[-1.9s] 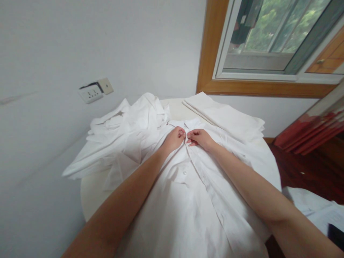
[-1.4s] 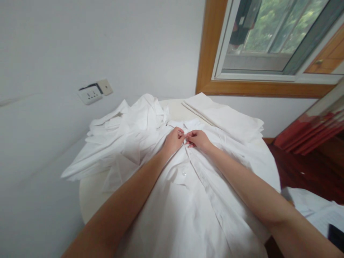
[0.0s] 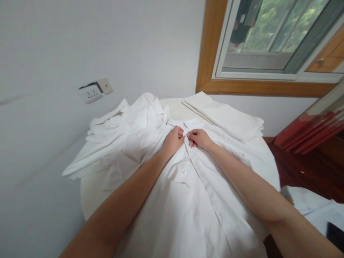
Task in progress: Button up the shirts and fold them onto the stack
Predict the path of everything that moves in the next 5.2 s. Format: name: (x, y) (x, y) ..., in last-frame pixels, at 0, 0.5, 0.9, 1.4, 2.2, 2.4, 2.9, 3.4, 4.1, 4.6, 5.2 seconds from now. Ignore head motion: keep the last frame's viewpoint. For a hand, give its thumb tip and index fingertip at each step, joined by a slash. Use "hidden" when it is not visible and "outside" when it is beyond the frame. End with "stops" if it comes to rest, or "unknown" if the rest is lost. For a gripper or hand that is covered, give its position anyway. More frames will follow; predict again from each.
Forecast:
white button-up shirt: (196, 183) (195, 183) (195, 182) (195, 177) (194, 176) (194, 177) (195, 177) (194, 180) stops
left hand: (183, 137)/(183, 132) (179, 136)/(181, 132) (181, 136)/(180, 130) (179, 133)/(179, 126) (178, 135)/(185, 130) (179, 133)/(185, 129) (185, 135)/(185, 130) (183, 147)/(185, 145) (183, 147)/(188, 145) (187, 147)/(187, 146) (188, 147)/(188, 148)
right hand: (187, 136)/(188, 139) (194, 136)/(195, 130) (190, 138)/(193, 129) (190, 134)/(192, 126) (194, 132)/(194, 126) (192, 138)/(191, 131) unknown

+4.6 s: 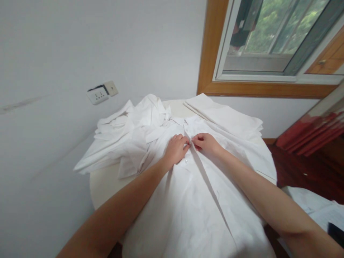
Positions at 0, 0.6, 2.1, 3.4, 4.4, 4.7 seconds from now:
left hand: (189, 146)/(188, 145) (189, 145)/(189, 147) (188, 145)/(188, 146) (186, 143)/(187, 147) (186, 146)/(186, 146) (181, 141)/(182, 139)

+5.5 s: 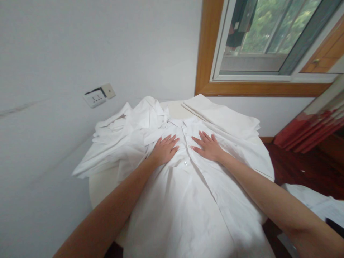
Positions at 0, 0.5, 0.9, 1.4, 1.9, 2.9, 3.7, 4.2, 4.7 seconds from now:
white button-up shirt: (195, 179) (195, 180) (195, 181) (194, 183) (194, 183) (197, 174) (197, 171) (197, 167) (196, 168)
left hand: (177, 148)/(179, 140) (183, 151)/(187, 143) (185, 158)/(185, 143) (181, 142)/(185, 137) (187, 149)/(188, 140) (182, 137)/(183, 131) (184, 138)/(181, 130) (183, 134)/(182, 130) (181, 137)/(182, 133)
right hand: (192, 148)/(192, 138) (192, 150)/(190, 140) (190, 153)/(189, 143) (193, 135)/(192, 132) unknown

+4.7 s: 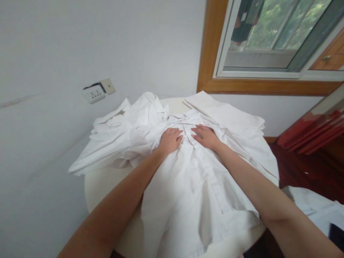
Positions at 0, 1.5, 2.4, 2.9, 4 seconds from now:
left hand: (181, 135)/(183, 131) (186, 143)/(185, 134) (189, 144)/(187, 143) (189, 144)/(188, 146) (186, 145)/(188, 146)
right hand: (193, 135)/(191, 129) (193, 147)/(193, 144) (195, 141)/(194, 143) (194, 145)/(192, 144) (192, 144)/(191, 145)

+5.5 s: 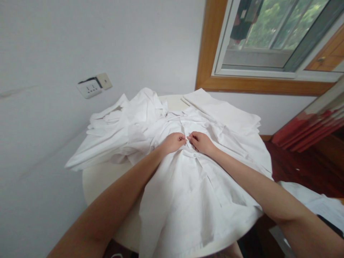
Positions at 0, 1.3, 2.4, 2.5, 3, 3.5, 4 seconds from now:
left hand: (185, 141)/(184, 144) (191, 156)/(185, 152) (181, 141)/(179, 135) (181, 139)/(180, 136) (180, 140)/(178, 135) (182, 139)/(180, 140) (185, 143)/(182, 141)
right hand: (188, 138)/(191, 143) (194, 146)/(195, 146) (193, 144)/(195, 143) (194, 144)/(196, 145) (196, 142)/(196, 145) (198, 141)/(197, 143) (194, 141)/(194, 141)

